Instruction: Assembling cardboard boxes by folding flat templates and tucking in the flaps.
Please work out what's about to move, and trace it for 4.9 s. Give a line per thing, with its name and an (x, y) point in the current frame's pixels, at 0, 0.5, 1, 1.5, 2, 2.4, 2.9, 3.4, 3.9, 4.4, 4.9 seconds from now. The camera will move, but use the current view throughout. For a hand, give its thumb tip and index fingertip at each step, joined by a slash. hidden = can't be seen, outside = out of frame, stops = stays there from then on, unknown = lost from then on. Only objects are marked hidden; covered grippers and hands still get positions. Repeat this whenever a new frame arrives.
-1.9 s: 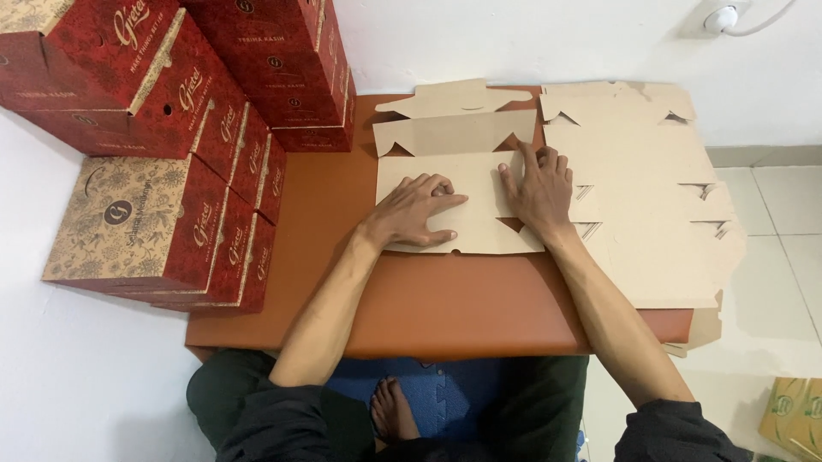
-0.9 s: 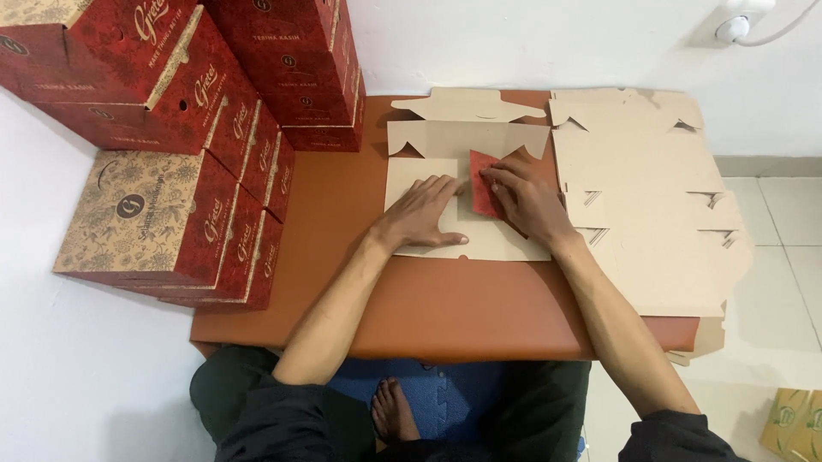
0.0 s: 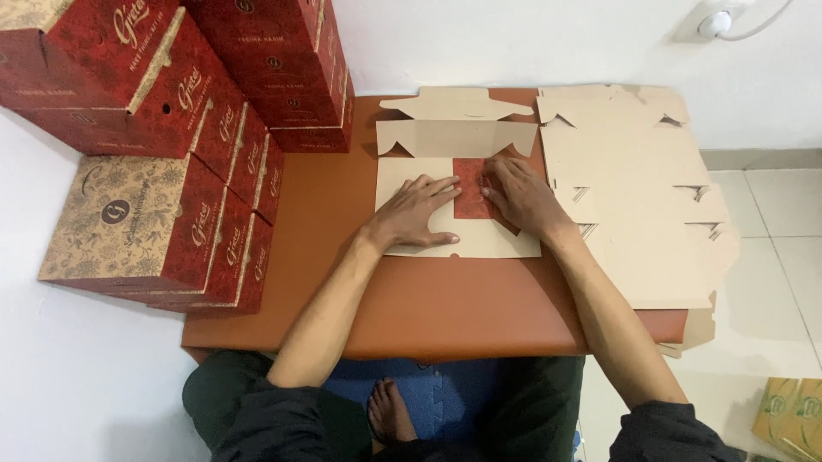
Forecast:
left hand: (456, 241)/(460, 192) (455, 241)/(459, 192) (432, 194)/(441, 168) (395, 155)/(394, 146) (417, 168)/(407, 151) (417, 177)/(423, 157) (420, 191)/(426, 163) (423, 216)/(424, 168) (434, 217)/(428, 158) (390, 203)/(409, 167) (402, 170)/(411, 142)
right hand: (485, 193)/(486, 172) (489, 209)/(488, 182) (483, 210)/(484, 187) (472, 195)/(479, 177) (471, 194)/(478, 176) (470, 198)/(444, 196) (472, 197)/(447, 198) (474, 200)/(448, 199) (482, 179)/(479, 153) (523, 149)/(536, 130) (538, 164)/(533, 152)

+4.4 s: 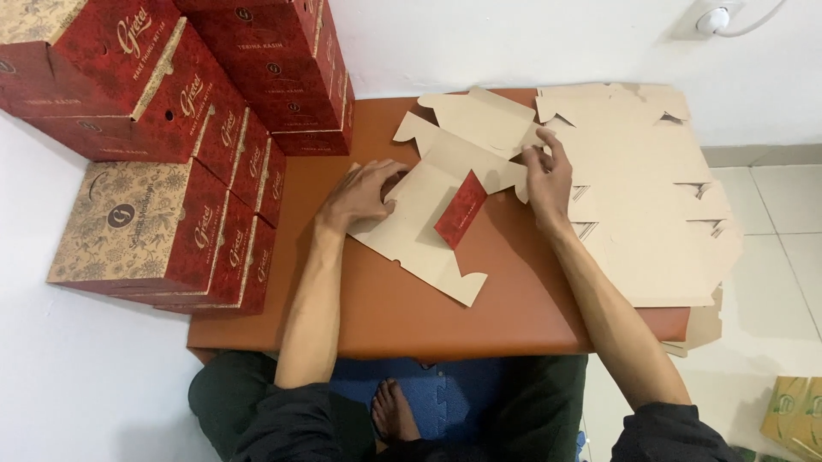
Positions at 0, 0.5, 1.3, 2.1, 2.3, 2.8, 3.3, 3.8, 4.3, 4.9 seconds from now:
red and tan cardboard box (folded from a flat template): (444, 190) (457, 169) (467, 164) (476, 158) (474, 161) (473, 157) (478, 158) (475, 154) stops
left hand: (390, 205)/(408, 170) (401, 172)/(409, 144) (391, 181)/(415, 134) (388, 208)/(426, 181) (380, 212)/(423, 183) (425, 209)/(424, 198) (430, 201)/(421, 194) (434, 199)/(438, 183) (441, 197)/(444, 183) (447, 197)/(450, 180)
right hand: (521, 150)/(534, 131) (536, 164)/(531, 152) (487, 176)/(485, 169) (471, 187)/(467, 185) (472, 190)/(465, 188) (481, 185)/(482, 180) (472, 189)/(468, 185) (463, 194)/(462, 185) (465, 193)/(465, 170) (466, 192)/(464, 165)

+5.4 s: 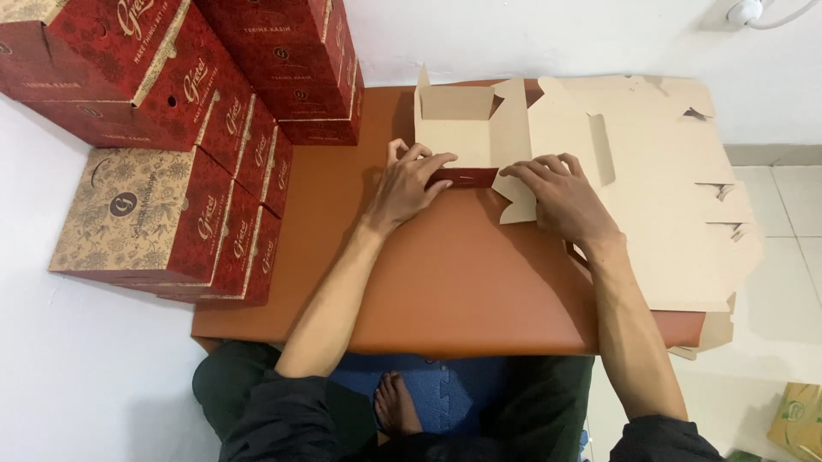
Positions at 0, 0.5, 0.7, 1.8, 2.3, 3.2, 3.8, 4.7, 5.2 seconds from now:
red and tan cardboard box (folded from a flat template): (478, 139) (479, 142) (479, 143) (478, 140) (465, 147) (461, 176) (467, 148) stops
left hand: (447, 182)/(452, 159) (457, 190)/(461, 164) (458, 192)/(462, 164) (457, 189)/(462, 164) (461, 184)/(465, 170) (407, 196)/(432, 173) (454, 190)/(450, 195) (461, 190)/(464, 168) (441, 204)/(454, 192)
right hand: (549, 192)/(509, 174) (504, 178)/(512, 169) (498, 176)/(502, 167) (474, 193)/(483, 166) (486, 179)/(495, 181) (468, 230)/(469, 209) (496, 185)/(501, 173) (491, 180)/(499, 169) (493, 174)/(503, 167)

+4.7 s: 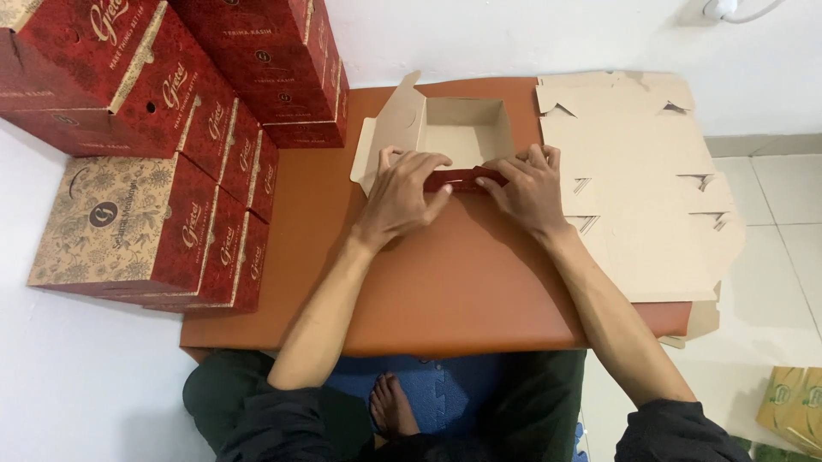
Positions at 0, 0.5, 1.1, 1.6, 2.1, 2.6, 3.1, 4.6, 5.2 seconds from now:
red and tan cardboard box (folded from a flat template): (452, 144) (452, 142) (450, 142) (451, 142) (453, 142) (455, 141) (458, 157) (465, 161) (464, 162)
left hand: (447, 188)/(450, 166) (428, 203)/(441, 190) (431, 174)/(434, 168) (442, 173)/(452, 161) (429, 181)/(461, 154) (437, 176)/(464, 164) (404, 172)/(425, 168) (389, 133)/(371, 104) (414, 144)/(417, 117)
right hand: (477, 177)/(484, 167) (479, 171)/(489, 164) (474, 177)/(485, 168) (472, 177)/(483, 171) (469, 178)/(482, 170) (469, 179)/(480, 172) (512, 146)/(504, 138) (540, 131)/(574, 101) (523, 142)/(533, 122)

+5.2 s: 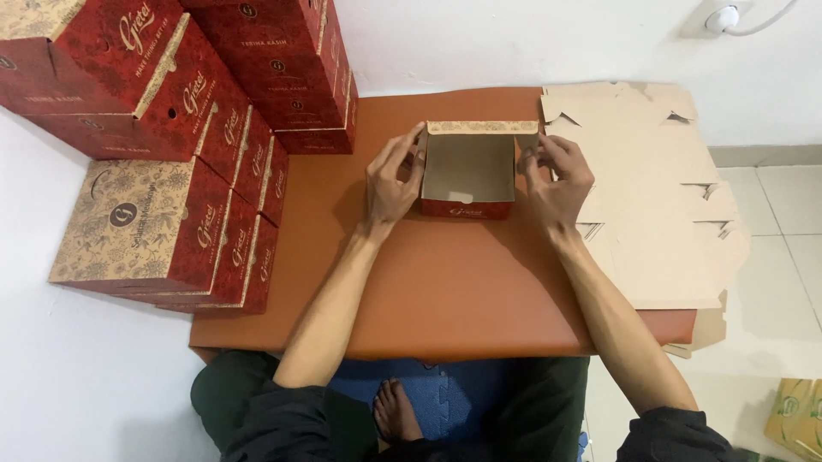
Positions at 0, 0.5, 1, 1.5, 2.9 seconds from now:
red and tan cardboard box (folded from a flat template): (470, 169) (473, 173) (474, 175) (480, 190) (474, 172)
left hand: (422, 151)/(425, 125) (431, 168)/(433, 136) (428, 175)/(435, 144) (440, 213)/(463, 167) (439, 189)/(452, 163)
right hand: (529, 150)/(539, 131) (517, 163)/(524, 129) (514, 169)/(515, 146) (516, 237)/(483, 159) (494, 185)/(479, 172)

